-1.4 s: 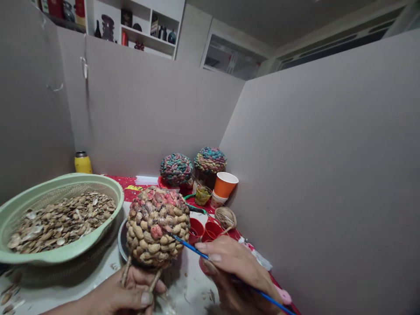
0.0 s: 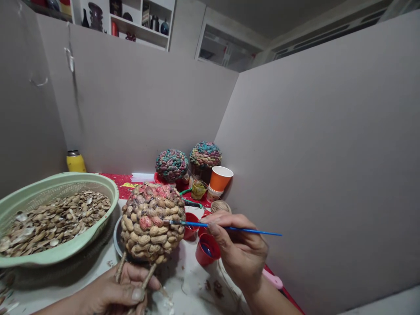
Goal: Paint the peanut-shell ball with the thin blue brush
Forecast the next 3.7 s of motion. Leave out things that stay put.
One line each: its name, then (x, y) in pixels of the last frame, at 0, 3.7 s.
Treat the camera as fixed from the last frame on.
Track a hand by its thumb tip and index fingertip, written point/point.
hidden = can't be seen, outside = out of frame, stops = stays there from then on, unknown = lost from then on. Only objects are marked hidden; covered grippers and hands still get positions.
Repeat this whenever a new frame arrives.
thin blue paintbrush: (222, 227) (217, 214)
right hand: (211, 222)/(212, 226) (213, 211)/(214, 215)

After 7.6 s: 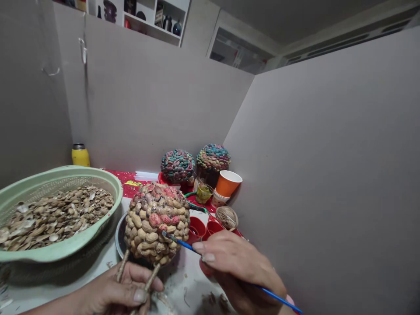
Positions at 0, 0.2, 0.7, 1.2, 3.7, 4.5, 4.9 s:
thin blue paintbrush: (231, 274) (241, 267) (237, 250) (233, 256) (241, 241) (280, 260) (270, 250)
left hand: (150, 293)/(159, 286) (149, 291)/(158, 284) (148, 297)/(158, 291) (148, 294)/(157, 290) (149, 292)/(160, 288) (145, 308)/(158, 295) (152, 295)/(159, 287)
right hand: (213, 263)/(202, 264) (219, 259)/(210, 259) (214, 241)/(215, 245) (215, 249)/(213, 253) (221, 235)/(226, 236) (269, 253)/(263, 252) (269, 247)/(264, 248)

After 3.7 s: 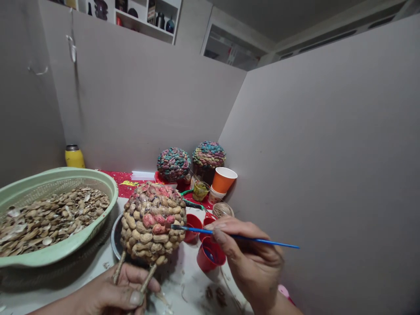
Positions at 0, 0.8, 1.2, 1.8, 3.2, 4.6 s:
peanut-shell ball with twine handles: (154, 224) (153, 224) (151, 219) (143, 216) (150, 217) (157, 227)
thin blue paintbrush: (233, 236) (270, 253) (261, 244) (232, 297) (264, 299) (252, 252)
left hand: (144, 291)/(156, 287) (140, 307)/(154, 293) (148, 294)/(156, 286) (150, 288)/(151, 283) (151, 295)/(157, 278) outside/(160, 295)
right hand: (214, 231)/(218, 232) (259, 246)/(254, 245) (260, 241)/(256, 242) (215, 287)/(217, 284) (235, 276)/(246, 275) (243, 248)/(237, 235)

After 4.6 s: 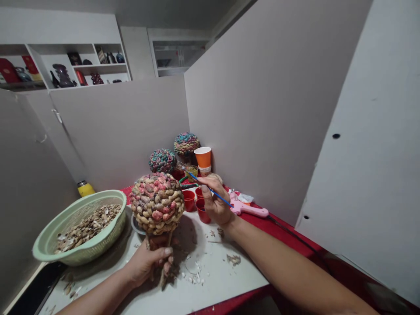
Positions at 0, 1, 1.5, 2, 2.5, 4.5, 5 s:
peanut-shell ball with twine handles: (157, 204) (133, 194) (131, 196) (143, 213) (147, 197) stops
thin blue paintbrush: (207, 187) (206, 185) (214, 184) (216, 193) (212, 191) hidden (212, 184)
left hand: (174, 249)/(175, 246) (154, 234)/(154, 224) (149, 227)/(144, 220) (154, 230)/(152, 220) (159, 227)/(150, 216) (151, 221)/(147, 216) (152, 224)/(146, 218)

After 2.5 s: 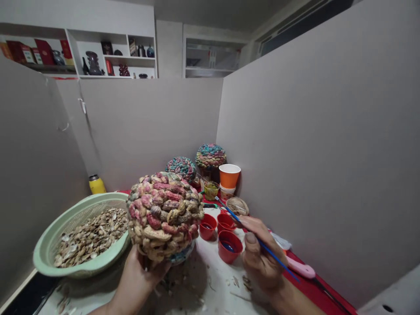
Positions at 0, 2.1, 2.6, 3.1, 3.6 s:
thin blue paintbrush: (255, 236) hidden (240, 214) (246, 215) (266, 209)
left hand: (175, 263)/(164, 240) (167, 252)/(159, 236) stops

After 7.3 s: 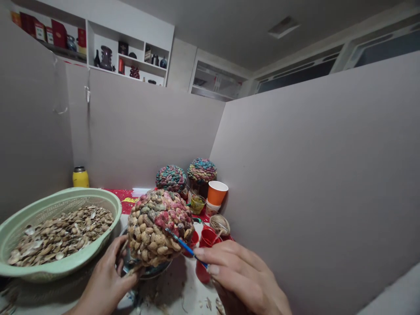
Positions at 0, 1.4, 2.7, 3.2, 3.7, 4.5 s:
peanut-shell ball with twine handles: (160, 227) (155, 227) (156, 238) (153, 238) (151, 235) (149, 232)
thin blue paintbrush: (217, 274) (243, 266) (277, 277) (277, 277) (296, 281) (289, 277)
left hand: (138, 265)/(133, 239) (137, 260)/(129, 234) (132, 263)/(123, 237) (132, 263)/(122, 238) (132, 261)/(123, 236) (131, 259)/(122, 239)
right hand: (215, 278)/(203, 277) (236, 269)/(228, 263) (260, 273)/(249, 269) (258, 274)/(249, 269) (267, 272)/(263, 263) (260, 269)/(262, 263)

